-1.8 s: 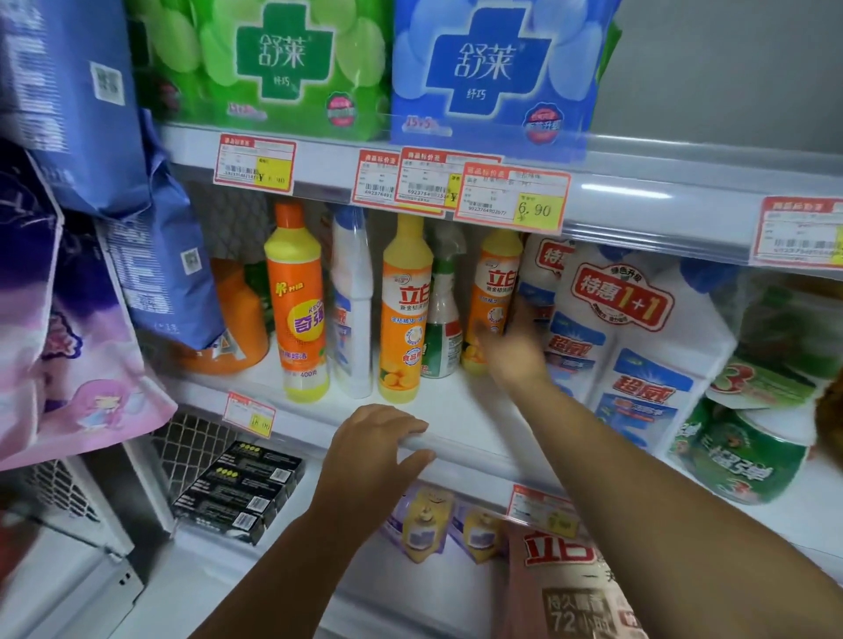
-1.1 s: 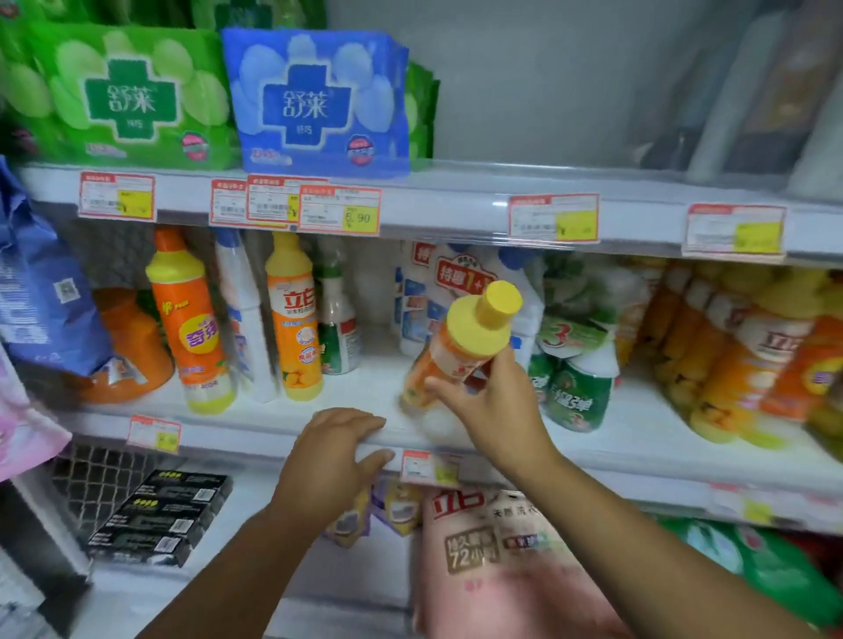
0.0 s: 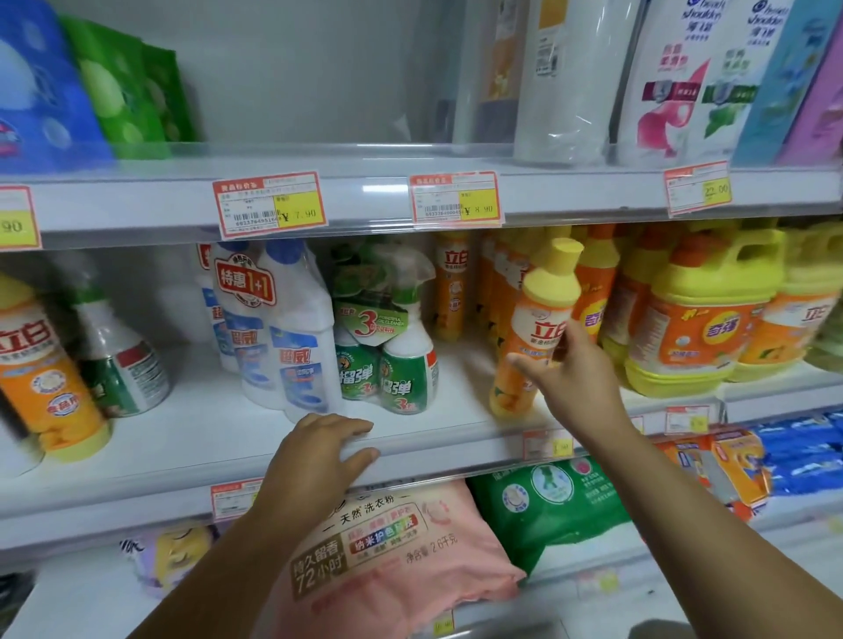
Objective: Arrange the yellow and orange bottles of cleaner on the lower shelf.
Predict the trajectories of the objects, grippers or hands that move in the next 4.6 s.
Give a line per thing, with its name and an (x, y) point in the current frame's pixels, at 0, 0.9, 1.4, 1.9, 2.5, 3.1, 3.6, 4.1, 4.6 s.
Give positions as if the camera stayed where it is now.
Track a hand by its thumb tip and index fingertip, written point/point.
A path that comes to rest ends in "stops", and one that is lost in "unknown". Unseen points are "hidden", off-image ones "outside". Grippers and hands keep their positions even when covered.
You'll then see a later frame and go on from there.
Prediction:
yellow-capped dish soap bottle: (537, 329) (472, 306) (469, 296) (466, 295) (456, 294) stops
yellow-capped dish soap bottle: (40, 372) (40, 372) (40, 372) (40, 372) (40, 372) (57, 362) (320, 353) (486, 323) (481, 314)
left hand: (378, 440)/(374, 410) (346, 444)/(336, 418) (345, 446)/(335, 418) (336, 448)/(329, 420) (84, 520)/(83, 490) (26, 533)/(30, 497) (233, 471)/(233, 433) (313, 443)/(308, 411) (302, 448)/(299, 417)
right hand: (510, 357)/(533, 328) (445, 357)/(479, 316) (446, 341)/(477, 315) (447, 349)/(481, 328) (175, 423)/(179, 395) (26, 416)/(71, 371) (289, 422)/(302, 370) (459, 361)/(479, 333) (452, 361)/(487, 329)

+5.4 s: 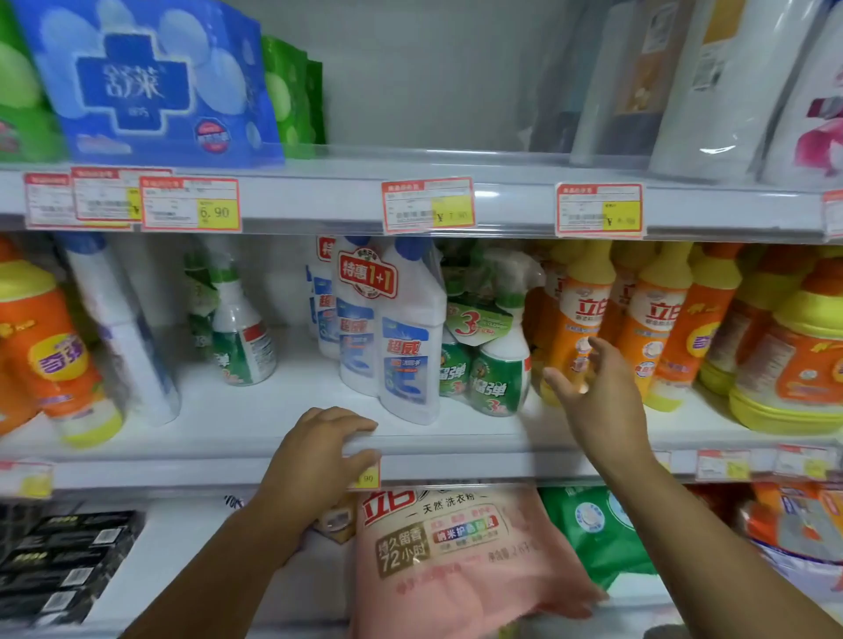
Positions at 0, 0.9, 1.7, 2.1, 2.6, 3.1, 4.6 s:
orange-capped dish soap bottle: (53, 349) (15, 344) (386, 347) (686, 363) (761, 339) (726, 342) (723, 342)
left hand: (379, 443)/(378, 414) (112, 507)/(114, 473) (312, 462)/(311, 427) (490, 439)/(490, 414) (533, 439)/(530, 414) (530, 440)/(528, 413) (523, 442)/(524, 413)
right hand: (544, 369)/(582, 339) outside/(57, 338) (367, 399)/(391, 343) (645, 402)/(673, 362) (725, 362)/(746, 338) (702, 359)/(721, 338) (701, 367)/(747, 352)

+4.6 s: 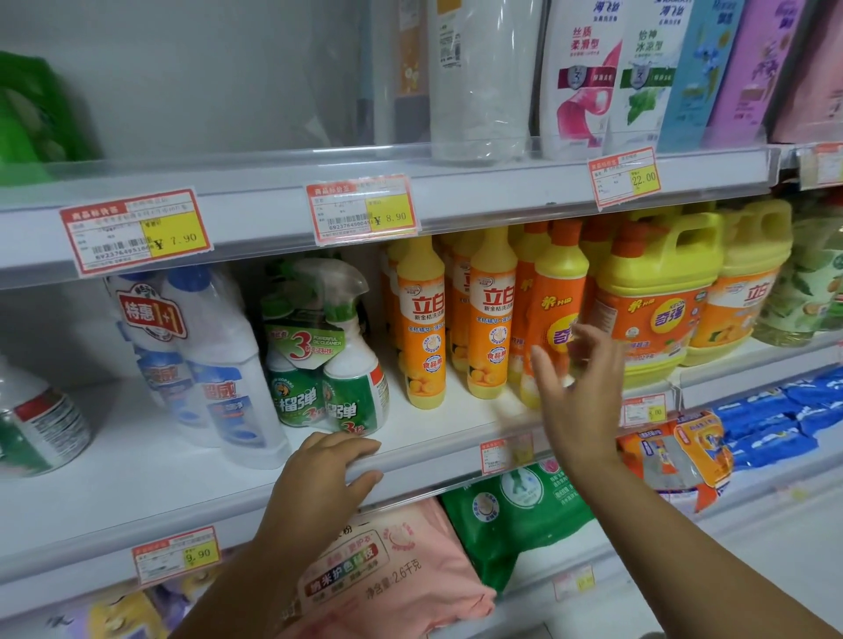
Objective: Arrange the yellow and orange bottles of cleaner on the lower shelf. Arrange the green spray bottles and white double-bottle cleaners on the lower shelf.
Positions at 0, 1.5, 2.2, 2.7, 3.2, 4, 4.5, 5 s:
white twin-bottle cleaner pack: (200, 362) (211, 370) (96, 395) (92, 394) (92, 394) (92, 394) (135, 379) (93, 373)
green spray bottle twin pack: (323, 353) (323, 353) (323, 353) (319, 347) (314, 334) (275, 336) stops
left hand: (381, 463)/(381, 430) (222, 446)/(196, 411) (139, 466)/(43, 412) (227, 427)/(193, 384) (301, 405)/(273, 358) (75, 463)/(90, 420) outside outside
right hand: (532, 348)/(571, 325) (243, 442)/(251, 375) (211, 429)/(216, 387) (342, 405)/(359, 341) (352, 373)/(364, 315) (166, 446)/(196, 386) (169, 431)/(178, 400) outside/(21, 406)

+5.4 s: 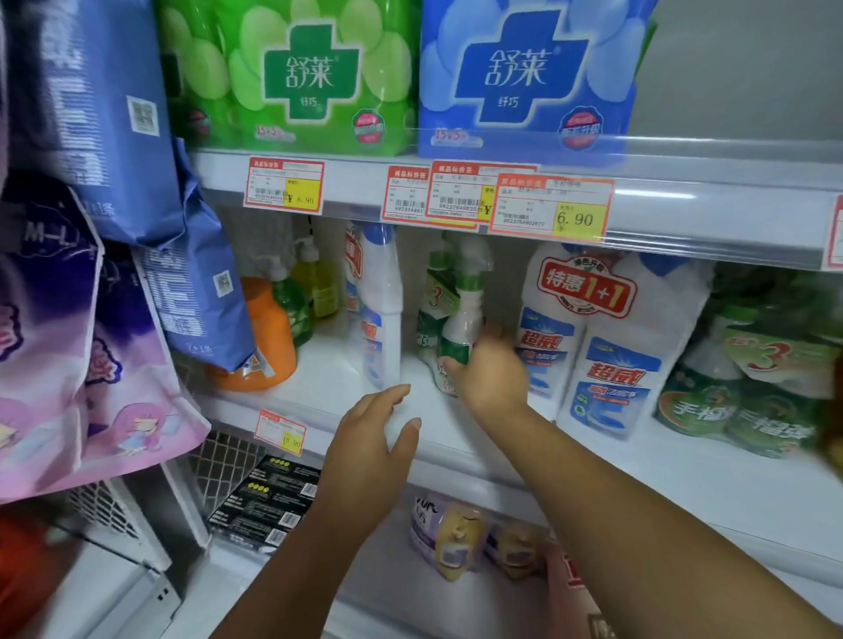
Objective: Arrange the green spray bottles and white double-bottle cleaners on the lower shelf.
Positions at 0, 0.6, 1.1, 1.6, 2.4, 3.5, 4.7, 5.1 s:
white twin-bottle cleaner pack: (603, 340) (603, 340) (603, 340) (603, 340) (603, 340) (498, 336) (478, 329) (483, 328)
white twin-bottle cleaner pack: (714, 342) (714, 342) (714, 342) (714, 342) (714, 342) (650, 327) (624, 316) (678, 321)
green spray bottle twin pack: (453, 319) (527, 374) (736, 424) (789, 418) (787, 408) stops
left hand: (413, 417)/(409, 380) (510, 428)/(503, 368) (699, 491)/(676, 407) (768, 490)/(726, 395) (636, 402)/(638, 362) (546, 403)/(476, 321) (520, 392)/(461, 328) (515, 368)/(470, 323)
right hand: (444, 359)/(479, 334) (525, 442)/(565, 370) (784, 528)/(831, 417) (826, 497)/outside (777, 446)/(782, 401) (630, 378)/(669, 327) (586, 360)/(660, 306) (558, 379)/(594, 340)

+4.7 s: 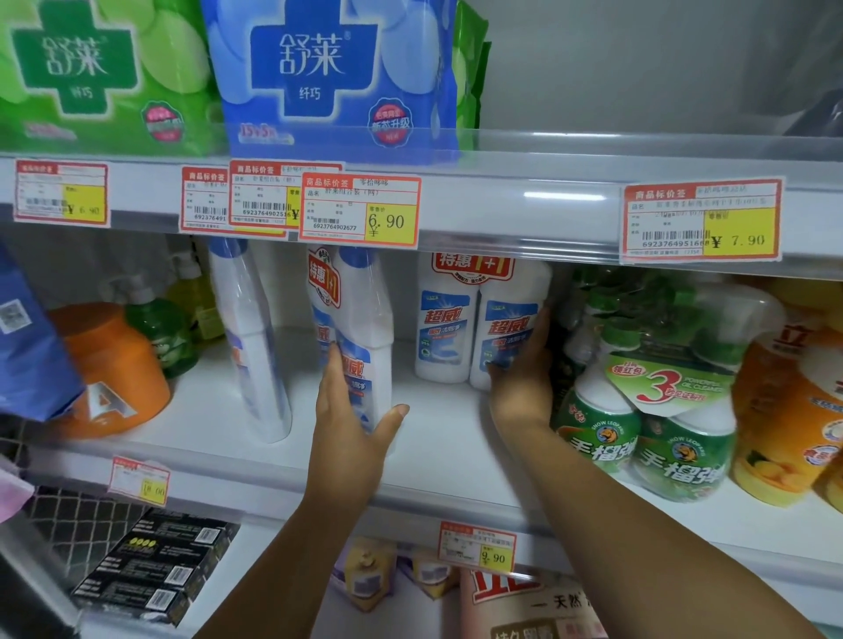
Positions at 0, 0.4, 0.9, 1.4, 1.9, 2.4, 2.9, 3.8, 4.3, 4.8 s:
white twin-bottle cleaner pack: (352, 343) (350, 341) (412, 346) (475, 343) (478, 341) (476, 340) (466, 343) hidden hidden hidden
white twin-bottle cleaner pack: (250, 340) (250, 340) (250, 340) (250, 340) (250, 340) (250, 340) (250, 340) (473, 369) (481, 364) (477, 362)
left hand: (406, 404)/(338, 342) (390, 381)/(343, 336) (372, 387)/(342, 354) (440, 383)/(416, 345) (443, 387)/(416, 340) (422, 393)/(399, 345) (187, 418)/(194, 379) (434, 417)/(412, 375) (445, 409)/(418, 359) (443, 407)/(416, 358)
right hand: (483, 361)/(543, 302) (447, 386)/(483, 342) (440, 407)/(444, 377) (498, 412)/(531, 350) (506, 401)/(543, 348) (497, 405)/(540, 352) (237, 422)/(284, 364) (513, 446)/(515, 399) (520, 433)/(539, 370) (520, 429)/(534, 374)

